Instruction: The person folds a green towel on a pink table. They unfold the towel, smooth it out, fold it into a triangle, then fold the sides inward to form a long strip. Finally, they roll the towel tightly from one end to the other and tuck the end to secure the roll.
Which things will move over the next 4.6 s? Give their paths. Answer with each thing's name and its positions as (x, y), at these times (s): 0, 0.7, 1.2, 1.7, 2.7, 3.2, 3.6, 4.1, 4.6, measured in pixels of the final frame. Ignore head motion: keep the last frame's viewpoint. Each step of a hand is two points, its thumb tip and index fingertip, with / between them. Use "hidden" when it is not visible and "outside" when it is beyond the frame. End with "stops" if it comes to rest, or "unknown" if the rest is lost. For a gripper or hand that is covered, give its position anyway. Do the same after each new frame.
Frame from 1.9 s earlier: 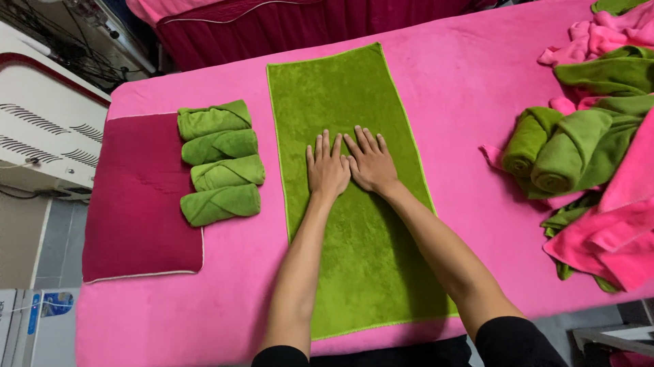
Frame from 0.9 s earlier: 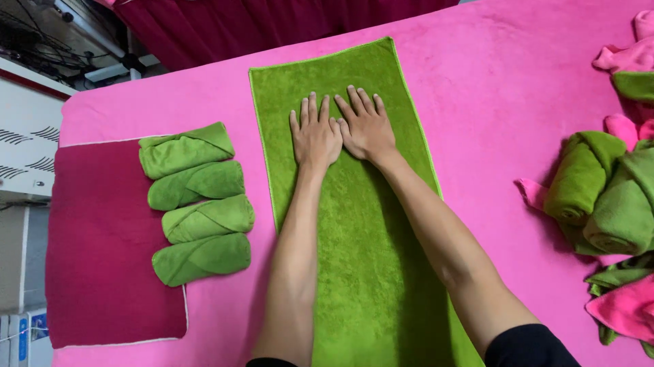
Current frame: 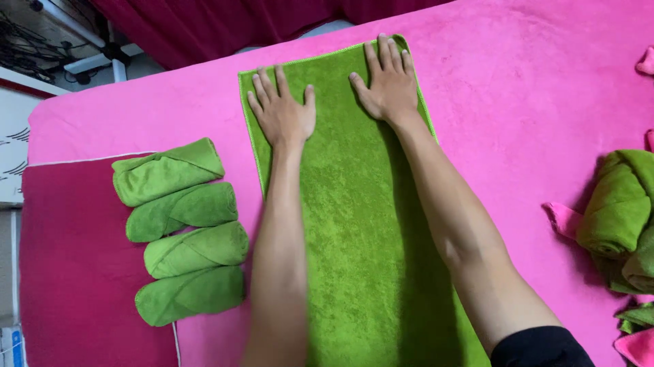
green towel: (356, 209) (344, 199) (356, 218) (370, 237) (363, 249) (363, 252) (366, 253) (369, 255) (366, 251)
left hand: (310, 84)/(274, 64) (253, 81)/(238, 71) (278, 112)/(274, 83) (378, 185)/(375, 167) (459, 214)/(456, 213) (463, 219)/(459, 216) (459, 221)/(457, 220) (456, 220)/(459, 220) (456, 218)/(452, 214)
right hand: (352, 72)/(368, 39) (409, 53)/(405, 23) (412, 59)/(401, 50) (434, 46)/(413, 55) (443, 39)/(410, 56) (408, 63)/(412, 54) (413, 67)/(414, 49) (418, 59)/(417, 45) (416, 62)/(415, 46)

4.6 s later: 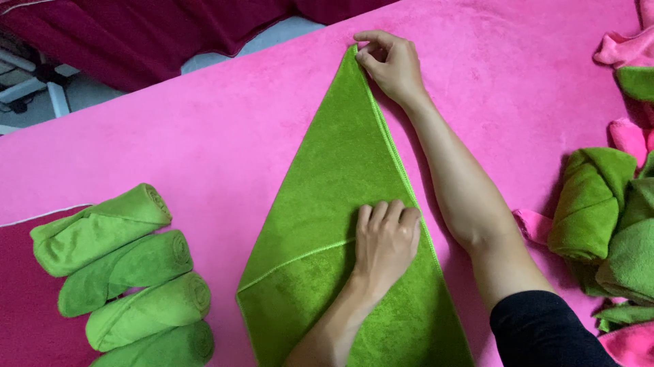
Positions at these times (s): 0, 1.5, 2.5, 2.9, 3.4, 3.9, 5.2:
green towel: (337, 255) (338, 259) (352, 269) (352, 253) (348, 248) stops
left hand: (416, 217)/(412, 214) (427, 219)/(426, 214) (403, 202)/(370, 154) (381, 186)/(350, 147) (368, 178)/(343, 146) (375, 114)/(348, 84) (303, 288)/(270, 262)
right hand: (358, 53)/(354, 36) (359, 50)/(355, 35) (360, 48)/(350, 44) (368, 71)/(360, 53) (380, 216)/(391, 176) (393, 204)/(390, 181) (394, 215)/(388, 196)

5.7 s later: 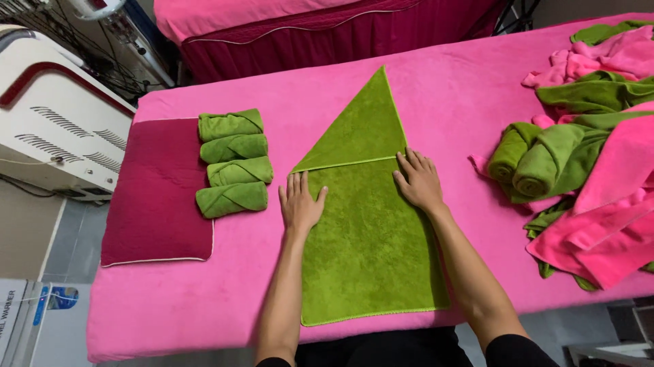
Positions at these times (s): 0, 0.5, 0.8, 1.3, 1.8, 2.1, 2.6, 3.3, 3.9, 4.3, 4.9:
left hand: (326, 187)/(305, 172) (321, 188)/(302, 170) (359, 175)/(348, 153) (363, 155)/(344, 137) (337, 166)/(312, 148) (357, 149)/(337, 131) (384, 123)/(365, 105) (408, 93)/(391, 77) (403, 90)/(386, 77) (395, 111)/(378, 95) (368, 144)/(351, 126)

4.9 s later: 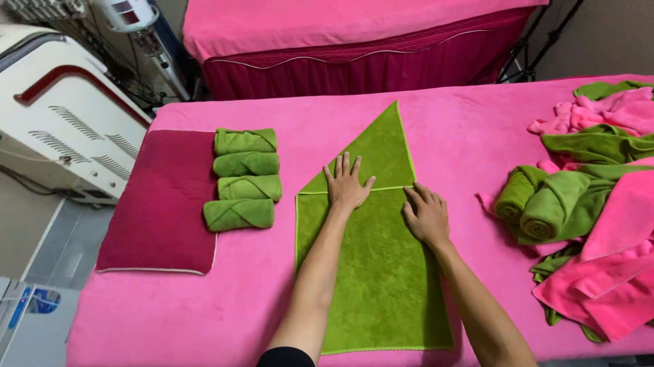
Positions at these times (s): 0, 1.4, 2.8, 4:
left hand: (374, 177)/(359, 158) (328, 252)/(314, 228) (342, 327)/(335, 293) (290, 363)/(282, 360)
right hand: (405, 203)/(405, 187) (398, 241)/(400, 220) (380, 326)/(378, 295) (343, 281)/(346, 274)

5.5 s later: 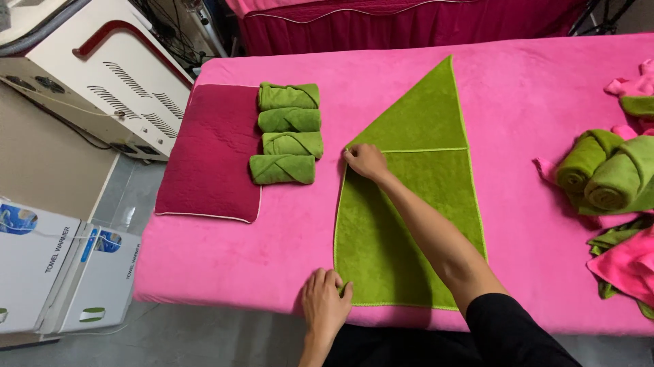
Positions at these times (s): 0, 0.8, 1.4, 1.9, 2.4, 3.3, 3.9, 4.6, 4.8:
green towel: (411, 194) (421, 193) (428, 192) (440, 188) (441, 190) (451, 180) (446, 180) (441, 199) (441, 199)
left hand: (350, 284)/(339, 285) (388, 290)/(391, 282) (453, 301)/(456, 291) (494, 307)/(492, 296) (490, 308)/(483, 309) (435, 299)/(434, 297) (447, 296)/(439, 286) (473, 176)/(471, 156) (469, 163)/(466, 157)
right hand: (345, 152)/(350, 162) (375, 154)/(379, 163) (427, 152)/(430, 162) (466, 153)/(468, 164) (473, 154)/(472, 161) (500, 252)/(496, 249) (488, 273)/(490, 262) (459, 276)/(473, 251) (468, 279)/(474, 255)

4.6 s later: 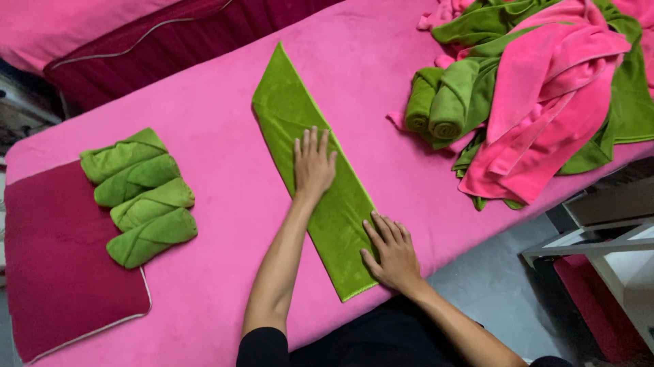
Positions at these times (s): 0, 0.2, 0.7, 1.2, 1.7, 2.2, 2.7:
left hand: (336, 151)/(327, 132) (331, 138)/(327, 132) (313, 120)/(310, 117) (262, 106)/(265, 101) (275, 117)/(270, 102) (269, 114)/(266, 100) (311, 135)/(288, 122)
right hand: (362, 249)/(362, 221) (369, 249)/(365, 225) (368, 227)/(364, 209) (307, 162)/(311, 137) (317, 160)/(319, 135) stops

